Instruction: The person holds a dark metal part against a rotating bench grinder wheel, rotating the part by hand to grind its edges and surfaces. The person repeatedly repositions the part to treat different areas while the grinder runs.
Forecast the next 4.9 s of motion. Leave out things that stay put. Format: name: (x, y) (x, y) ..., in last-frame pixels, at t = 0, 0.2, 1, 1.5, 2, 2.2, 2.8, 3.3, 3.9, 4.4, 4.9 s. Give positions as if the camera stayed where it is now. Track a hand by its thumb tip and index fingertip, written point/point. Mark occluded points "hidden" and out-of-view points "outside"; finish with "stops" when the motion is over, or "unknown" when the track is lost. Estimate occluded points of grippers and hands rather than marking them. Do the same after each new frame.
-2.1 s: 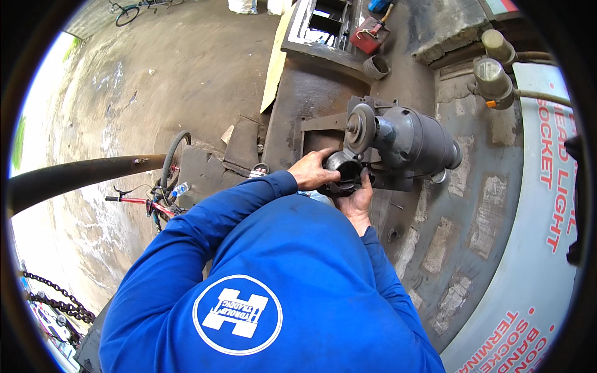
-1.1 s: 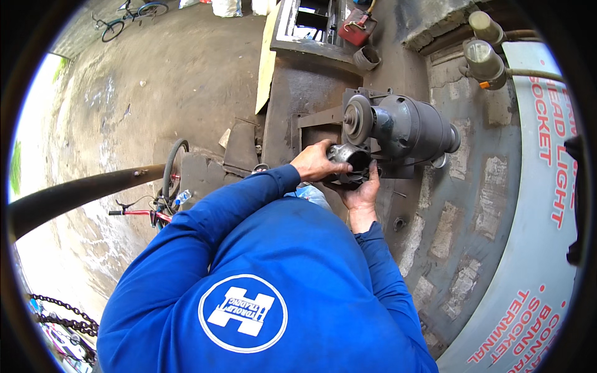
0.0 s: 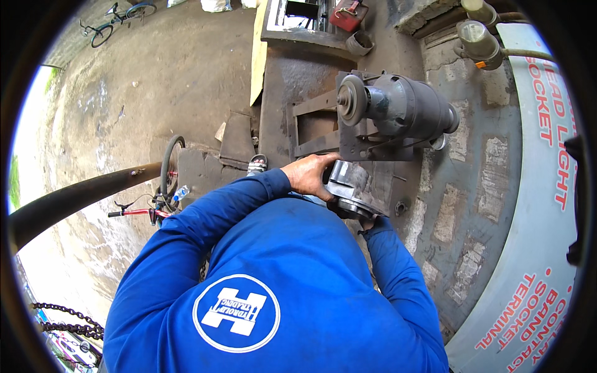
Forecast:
dark metal starter motor housing: (352, 191) (354, 181) (358, 150) (351, 147) (345, 142) (351, 145) (349, 144) (352, 146) (358, 148) (356, 148) (354, 147)
left hand: (330, 201)/(342, 163) (337, 188)/(339, 156) (347, 157)/(335, 135) (341, 155)/(327, 136) (335, 146)/(321, 136) (343, 146)/(325, 142) (339, 145)/(323, 140) (346, 145)/(327, 143) (345, 149)/(332, 143) (347, 152)/(332, 144) (344, 148)/(330, 143)
right hand: (366, 167)/(337, 169) (379, 170)/(346, 166) (384, 146)/(365, 142) (378, 138)/(362, 137) (370, 138)/(347, 134) (374, 142)/(350, 136) (372, 140)/(346, 135) (378, 140)/(353, 136) stops

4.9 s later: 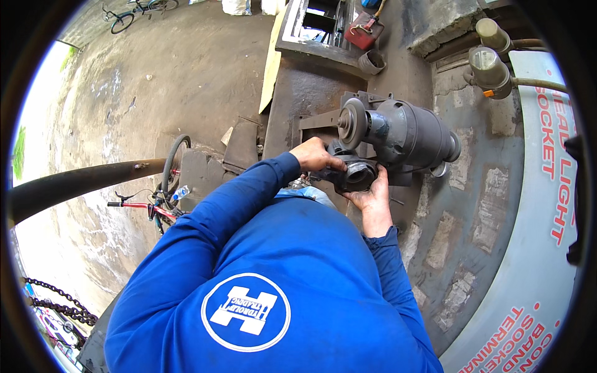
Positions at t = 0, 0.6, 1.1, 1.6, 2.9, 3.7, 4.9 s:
dark metal starter motor housing: (352, 169) (352, 169) (353, 174) (346, 166) (340, 161) (344, 189) (342, 169)
left hand: (341, 169)/(329, 163) (344, 167)/(331, 161) (346, 177)/(332, 162) (336, 168)/(325, 156) (334, 167)/(317, 154) (323, 173)/(331, 164) (340, 143)/(350, 163)
right hand: (378, 164)/(354, 159) (382, 166)/(356, 158) (381, 174)/(356, 164) (375, 163)/(348, 156) (358, 152)/(339, 149) (369, 206)/(359, 186) (334, 175)/(353, 168)

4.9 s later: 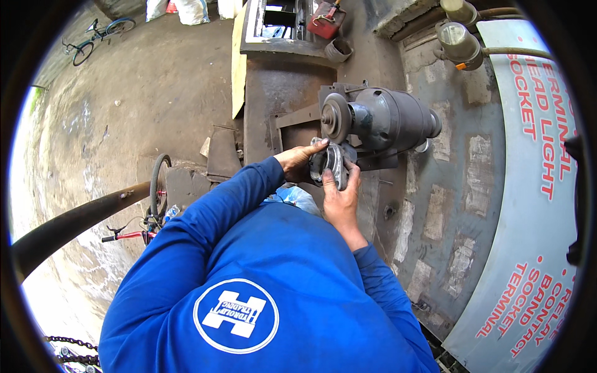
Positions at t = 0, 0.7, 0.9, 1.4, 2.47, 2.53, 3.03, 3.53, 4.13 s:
dark metal starter motor housing: (331, 163) (341, 167) (343, 168) (344, 168) (322, 160) (323, 160) (319, 167) (327, 168) (322, 158)
left hand: (325, 139)/(337, 156) (336, 153)/(341, 152) (335, 153)/(344, 152) (331, 153)/(344, 154) (323, 180)/(301, 155) (323, 181)/(300, 154) (319, 185)/(304, 150) (327, 192)/(315, 146) (322, 173)/(313, 134)
right hand: (326, 171)/(343, 161) (337, 186)/(352, 172) (339, 186)/(355, 172) (339, 185)/(355, 170) (351, 147)/(333, 140) (349, 145)/(332, 138) (338, 142)/(323, 141) (342, 145)/(323, 143) (331, 146)/(313, 142)

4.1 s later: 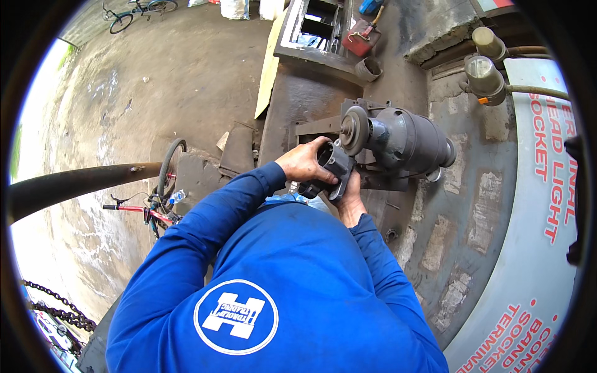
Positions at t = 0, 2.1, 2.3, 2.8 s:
left hand: (332, 182)/(330, 143) (333, 176)/(328, 152) (331, 170)/(330, 153) (333, 156)/(332, 161)
right hand: (345, 158)/(329, 151) (363, 160)/(342, 149) (363, 159)/(342, 147) (362, 153)/(338, 143)

